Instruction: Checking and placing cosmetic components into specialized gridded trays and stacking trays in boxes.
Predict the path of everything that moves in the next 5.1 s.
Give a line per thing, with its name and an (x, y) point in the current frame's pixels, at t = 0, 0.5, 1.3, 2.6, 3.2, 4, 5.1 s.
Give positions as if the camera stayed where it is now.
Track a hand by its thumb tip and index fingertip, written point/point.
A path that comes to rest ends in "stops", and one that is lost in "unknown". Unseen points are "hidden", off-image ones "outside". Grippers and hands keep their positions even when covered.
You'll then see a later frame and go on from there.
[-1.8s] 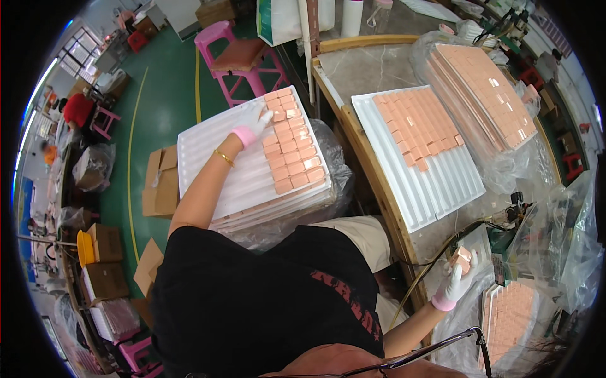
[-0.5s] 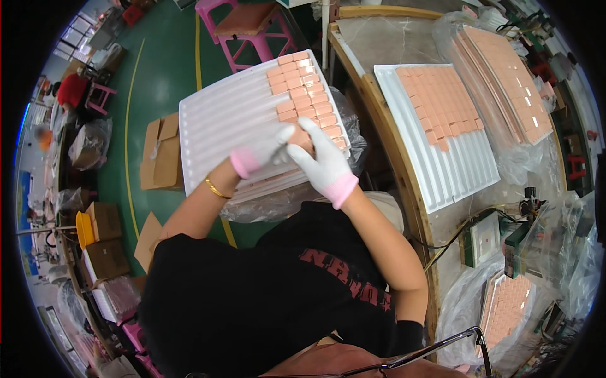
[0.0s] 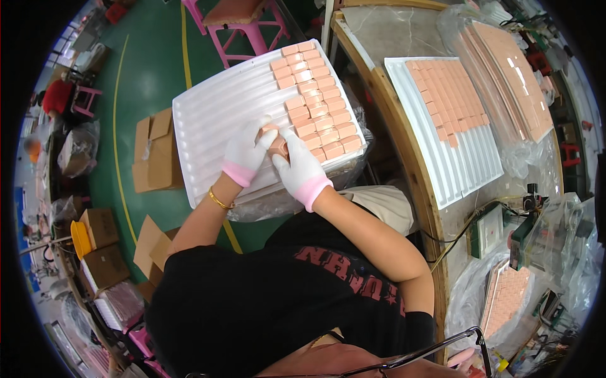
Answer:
white grooved plastic tray: (506, 298) (506, 298) (506, 298) (506, 298) (506, 298) (506, 269) (501, 284)
batch of pink cosmetic components: (507, 298) (507, 298) (507, 298) (507, 298) (507, 298) (506, 267) (500, 280)
handful of pink cosmetic tubes: (274, 142) (274, 133) (288, 153) hidden hidden hidden hidden
left hand: (272, 134)/(268, 122) (272, 123)/(269, 113) (289, 156)/(278, 132) (460, 289)/(476, 277) (507, 298)/(511, 292) (541, 191)/(533, 188) (533, 234)/(528, 217)
right hand: (276, 158)/(283, 131) (287, 151)/(281, 139) (356, 133)/(361, 118) (468, 315)/(475, 316) (479, 330)/(476, 327) (486, 331)/(486, 329) (493, 329)/(491, 327)

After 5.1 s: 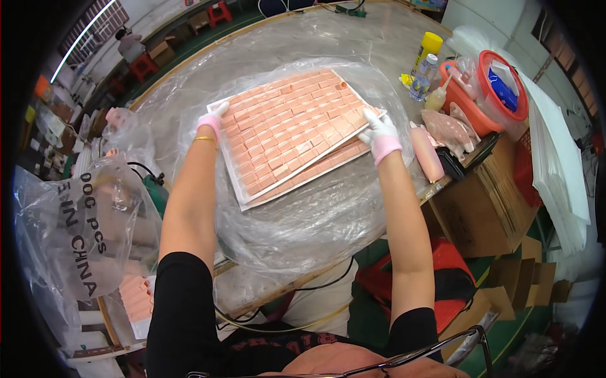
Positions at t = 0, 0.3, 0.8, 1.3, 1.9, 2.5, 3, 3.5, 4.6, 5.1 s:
white grooved plastic tray: (294, 130) (289, 130) (297, 143) (323, 272) (324, 228) (308, 208) (291, 211) (364, 304) (403, 185) (593, 151)
batch of pink cosmetic components: (294, 129) (289, 127) (300, 135) (333, 241) (319, 208) (279, 188) (285, 204) stops
left hand: (223, 103)/(213, 115) (229, 105)/(221, 103) (228, 101)/(219, 104) (246, 203)/(239, 186) (268, 206)/(275, 208) (243, 208)/(262, 204) (247, 221)/(264, 218) (276, 257)/(285, 239) (234, 208)/(239, 190) (237, 247)/(244, 232)
right hand: (365, 110)/(367, 109) (351, 108)/(373, 98) (391, 92)/(400, 82) (446, 172)/(448, 155) (409, 107)/(414, 117) (417, 68)/(422, 83) (417, 39)/(422, 55) (534, 85)/(516, 80) (533, 190)/(522, 181) (587, 216)/(582, 215)

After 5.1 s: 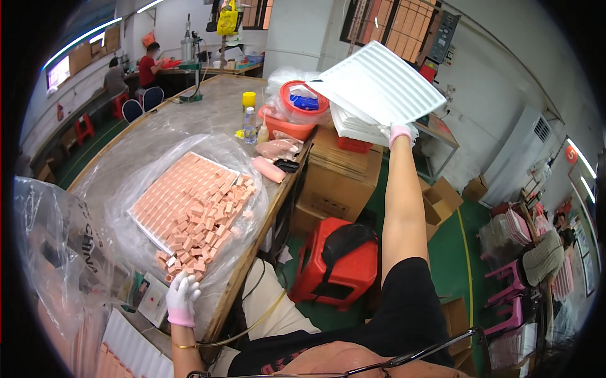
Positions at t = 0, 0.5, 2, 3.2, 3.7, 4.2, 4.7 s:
white grooved plastic tray: (379, 85) (334, 109) (225, 190) stops
pink cosmetic tube: hidden hidden hidden outside (163, 329) (181, 309) (159, 290)
pink cosmetic sleeve: hidden hidden hidden hidden (182, 275) (182, 302) hidden
left hand: (182, 279)/(182, 271) (190, 300)/(189, 293) (147, 360)/(140, 357) outside (160, 330)/(158, 324) (172, 312)/(174, 302) outside
right hand: (403, 119)/(403, 124) (381, 102)/(399, 110) (196, 251)/(190, 240) (161, 294)/(158, 281) (184, 280)/(178, 270) (186, 316)/(170, 300) (157, 297)/(154, 281)

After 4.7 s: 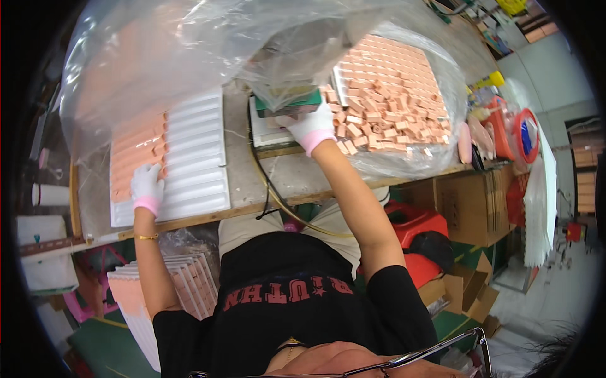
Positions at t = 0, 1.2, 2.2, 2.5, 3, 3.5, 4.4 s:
pink cosmetic tube: (161, 170) hidden (281, 146) (295, 150) (295, 115) hidden hidden
pink cosmetic sleeve: hidden (308, 121) (297, 144) (305, 147) hidden hidden hidden
pink cosmetic tube: hidden hidden hidden hidden hidden (160, 148) (290, 139)
left hand: (158, 181)/(158, 167) (198, 165)/(197, 150) (274, 143)/(284, 138) (284, 148)/(299, 141) (160, 158)/(161, 148) (159, 154)/(159, 144) (277, 150)/(277, 127)
right hand: (283, 118)/(296, 104) (301, 128)/(310, 121) (306, 148)/(304, 133) (298, 162)/(298, 142) (289, 119)/(300, 113) (343, 124)/(338, 118) (301, 144)/(304, 135)

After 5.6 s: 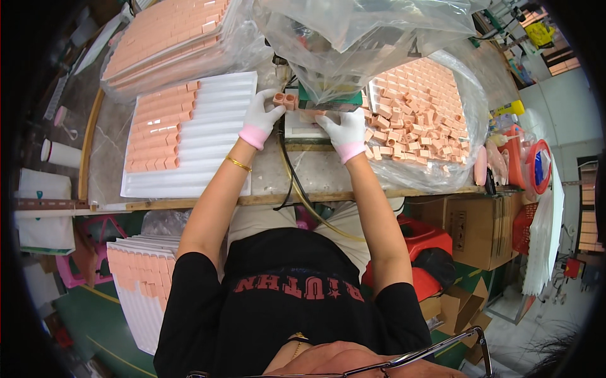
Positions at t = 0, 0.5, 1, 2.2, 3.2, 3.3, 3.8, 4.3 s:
handful of pink cosmetic tubes: (284, 99) (281, 102) (271, 105) (225, 176) (147, 300) (148, 303) (146, 310) (144, 318)
handful of pink cosmetic tubes: hidden hidden hidden (297, 152) (262, 168) (260, 168) (249, 183) (174, 246)
left hand: (283, 108)/(277, 92) (281, 112)/(275, 98) (278, 113)/(272, 100) (240, 181)/(238, 167) (151, 291)/(143, 289) (149, 294)/(141, 292) (145, 289)/(132, 290) (157, 245)/(173, 224)
right hand: (319, 120)/(326, 110) (319, 120)/(327, 112) (320, 122)/(329, 109) (290, 158)/(286, 139) (257, 176)/(250, 154) (257, 177)/(250, 155) (241, 195)/(236, 172) (177, 270)/(157, 236)

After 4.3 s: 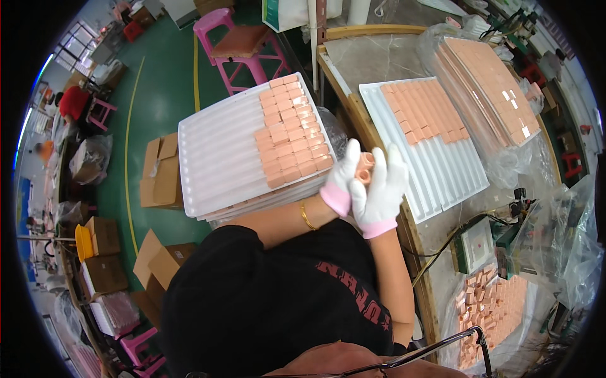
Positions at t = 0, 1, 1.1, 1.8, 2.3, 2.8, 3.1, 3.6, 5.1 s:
pink cosmetic tube: hidden hidden hidden hidden (438, 127) (463, 262) (464, 263) hidden hidden
left hand: (351, 146)/(376, 159) (234, 95)/(232, 88) (241, 92)/(239, 84) (379, 88)/(371, 85) (438, 132)/(440, 122) (464, 251)/(464, 258) (464, 252)/(464, 260) (422, 165)/(432, 158) (454, 252)/(465, 245)
right hand: (351, 180)/(378, 151) (409, 198)/(418, 180) (414, 202)/(423, 185) (468, 297)/(476, 296) (464, 284)/(466, 287) (466, 273)/(479, 268) (460, 268)/(474, 263) (460, 234)/(467, 230) (473, 274)/(479, 272)

